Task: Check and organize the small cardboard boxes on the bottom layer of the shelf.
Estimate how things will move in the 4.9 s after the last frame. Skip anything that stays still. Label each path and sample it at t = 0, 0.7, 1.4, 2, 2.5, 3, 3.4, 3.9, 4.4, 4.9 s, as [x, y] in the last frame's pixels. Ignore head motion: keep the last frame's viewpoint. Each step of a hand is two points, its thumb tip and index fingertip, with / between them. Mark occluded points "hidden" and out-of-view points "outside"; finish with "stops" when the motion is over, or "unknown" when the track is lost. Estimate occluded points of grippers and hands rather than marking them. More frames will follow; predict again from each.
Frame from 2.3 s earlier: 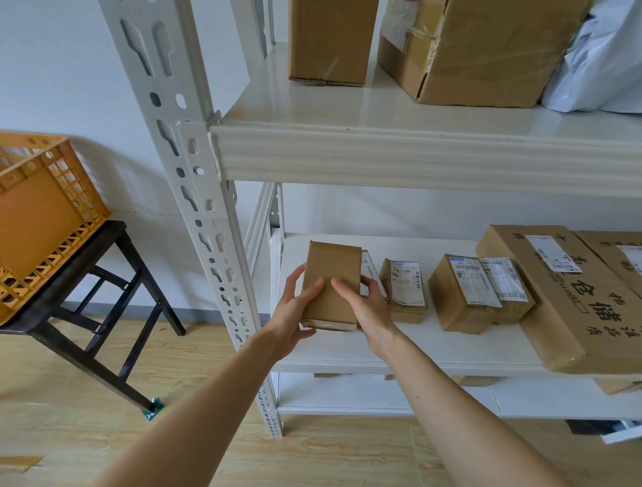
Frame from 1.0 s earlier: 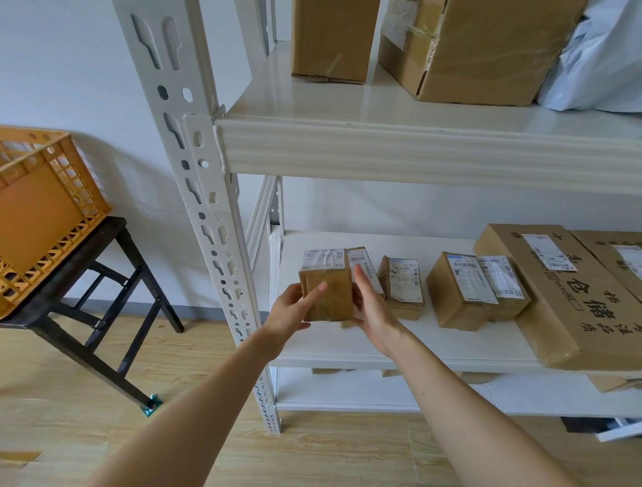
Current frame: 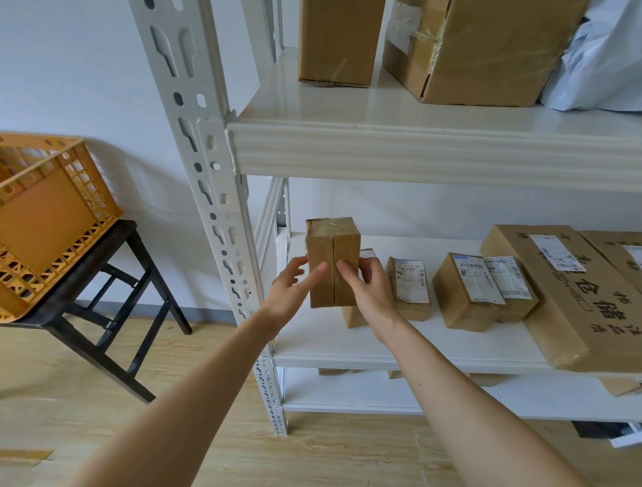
small cardboard box with wrinkled white label: [333, 261] [329, 272] [324, 272] [314, 281] [308, 292] [302, 284] [300, 279] stops
small cardboard box with blue-topped label: [361, 286] [361, 286] [361, 286] [361, 286] [361, 286] [361, 286] [361, 286] [369, 276] [382, 260] [393, 255]
left hand: [327, 261]/[317, 257] [326, 271]/[313, 277] [317, 276]/[313, 289] [304, 280]/[301, 289] [306, 303]/[294, 309] [300, 289]/[283, 290] [322, 281]/[304, 263] [341, 280]/[354, 293] [349, 263]/[352, 276] [341, 286]/[354, 248]
right hand: [338, 260]/[346, 259] [344, 268]/[338, 274] [325, 276]/[329, 267] [327, 270]/[326, 274] [309, 300]/[319, 299] [314, 291]/[318, 288] [358, 275]/[357, 265] [376, 290]/[374, 284] [388, 266]/[383, 267] [414, 292]/[401, 255]

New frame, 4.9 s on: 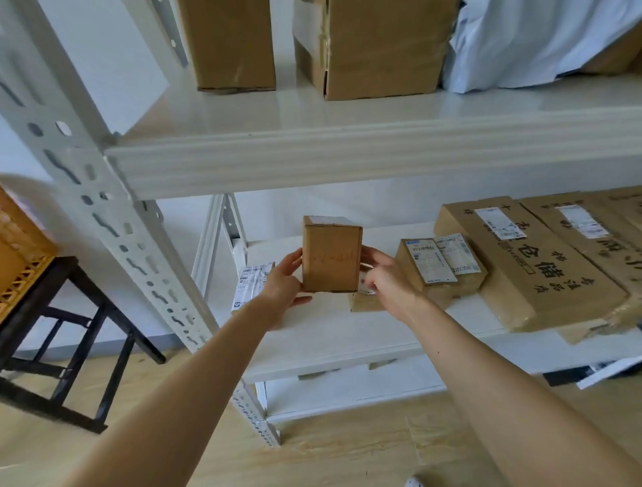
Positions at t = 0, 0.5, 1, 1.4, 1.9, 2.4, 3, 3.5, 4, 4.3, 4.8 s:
small cardboard box with blue-topped label: [332, 255] [319, 253] [326, 265] [323, 251] [321, 268] [312, 273] [311, 274] [322, 275] [309, 275] [314, 270] [306, 277]
left hand: [293, 292]/[303, 251] [298, 281]/[297, 252] [304, 248]/[309, 257] [293, 263]/[311, 271] [298, 250]/[290, 268] [286, 252]/[283, 258] [285, 282]/[290, 283] [296, 266]/[302, 258] [299, 273]/[287, 269] [287, 269]/[288, 264] [301, 272]/[290, 270]
right hand: [366, 285]/[349, 250] [350, 270]/[335, 252] [353, 251]/[343, 261] [359, 287]/[344, 253] [338, 264]/[332, 257] [321, 251]/[322, 268] [346, 271]/[340, 257] [351, 244]/[329, 257] [331, 249]/[327, 262] [326, 254]/[326, 260] [317, 255]/[310, 267]

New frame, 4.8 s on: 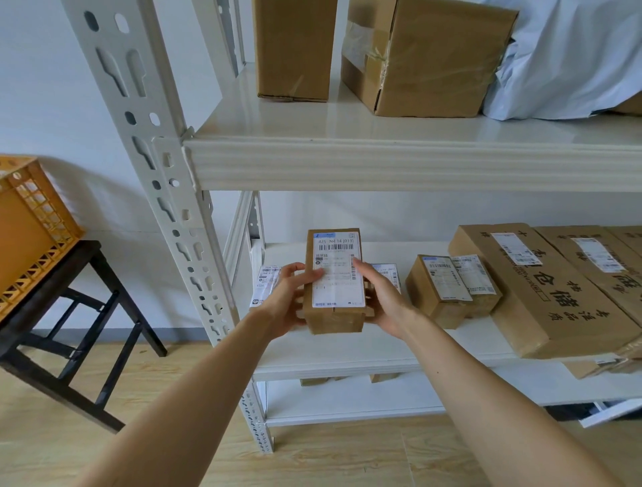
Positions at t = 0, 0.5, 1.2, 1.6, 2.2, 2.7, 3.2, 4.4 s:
small cardboard box with blue-topped label: [335, 279] [340, 282] [338, 284] [328, 285] [335, 288] [335, 282] [334, 287] [350, 275]
left hand: [327, 275]/[314, 272] [332, 262]/[312, 273] [332, 277]/[312, 261] [314, 272]/[311, 275] [333, 281]/[319, 269] [324, 274]/[309, 264] [326, 265]/[319, 284] [343, 270]/[324, 268]
right hand: [344, 260]/[333, 271] [349, 273]/[351, 267] [344, 272]/[357, 270] [351, 270]/[350, 269] [339, 276]/[348, 276] [353, 259]/[352, 272] [345, 272]/[355, 273] [356, 265]/[353, 269]

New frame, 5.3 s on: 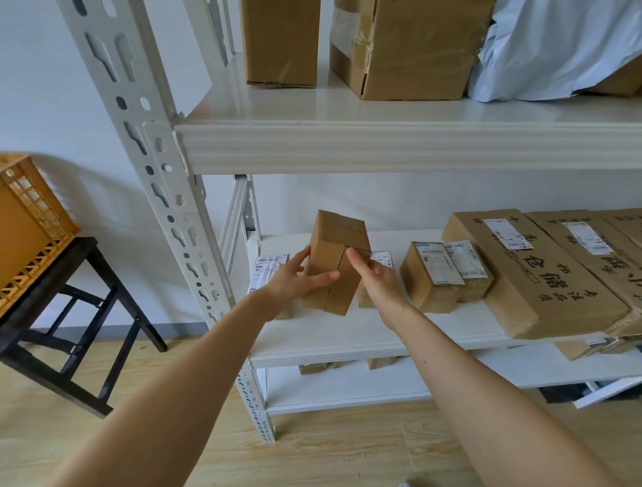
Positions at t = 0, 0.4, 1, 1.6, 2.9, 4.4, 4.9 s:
small cardboard box with blue-topped label: [336, 261] [332, 258] [325, 243] [327, 264] [326, 276] [316, 281] [316, 281]
dented small cardboard box: [379, 269] [379, 269] [379, 269] [379, 269] [379, 269] [389, 267] [405, 268]
left hand: [343, 274]/[318, 249] [334, 252]/[313, 231] [326, 259]/[318, 261] [321, 256]/[304, 260] [316, 287]/[303, 277] [376, 287]/[368, 276] [379, 254]/[378, 266]
right hand: [349, 246]/[346, 257] [340, 254]/[341, 255] [355, 235]/[338, 250] [338, 260]/[341, 262] [346, 282]/[344, 267] [390, 282]/[385, 277] [426, 274]/[413, 266]

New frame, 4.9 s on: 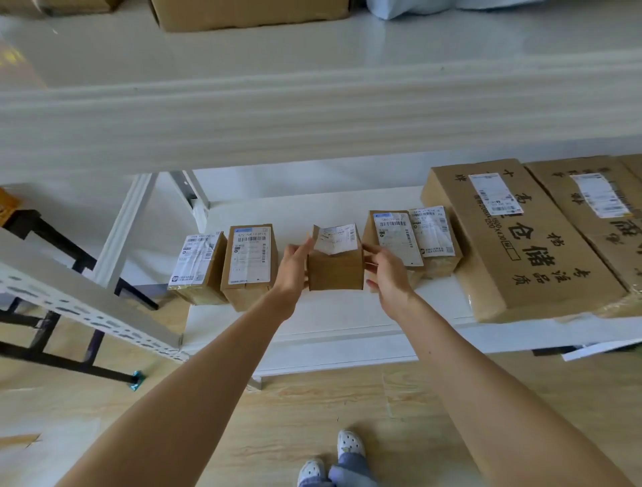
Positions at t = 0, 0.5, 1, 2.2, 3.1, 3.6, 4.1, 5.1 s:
dented small cardboard box: [335, 258] [345, 256] [354, 255] [333, 272] [342, 292] [341, 288] [331, 293] [337, 287]
left hand: [311, 238]/[315, 250] [301, 235]/[319, 239] [324, 241]/[329, 243] [291, 263]/[299, 282] [316, 273]/[322, 300] [305, 271]/[305, 260] [314, 288]/[320, 294] [328, 288]/[322, 283]
right hand: [373, 258]/[359, 247] [357, 260]/[366, 237] [371, 235]/[367, 244] [348, 272]/[349, 258] [366, 284]/[350, 289] [370, 263]/[355, 273] [366, 275]/[350, 257] [354, 285]/[345, 280]

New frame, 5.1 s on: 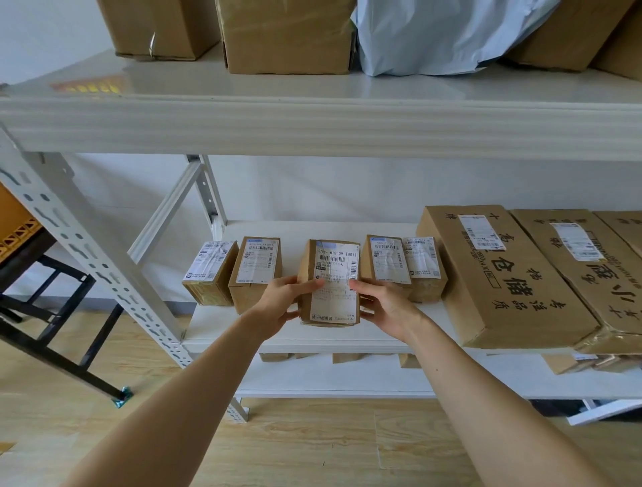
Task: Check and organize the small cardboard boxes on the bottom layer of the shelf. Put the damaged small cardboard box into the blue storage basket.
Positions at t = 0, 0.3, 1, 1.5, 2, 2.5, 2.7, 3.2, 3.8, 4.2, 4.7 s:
dented small cardboard box: [330, 282] [325, 286] [327, 283] [325, 298] [447, 324] outside outside outside outside outside outside
left hand: [322, 284]/[318, 283] [317, 291]/[312, 284] [314, 285]/[306, 281] [307, 294]/[302, 286] [427, 322]/[420, 309] outside outside outside outside outside outside
right hand: [345, 284]/[339, 283] [339, 286]/[338, 283] [341, 281]/[343, 274] [344, 297]/[342, 296] [469, 325]/[460, 329] outside outside outside outside outside outside

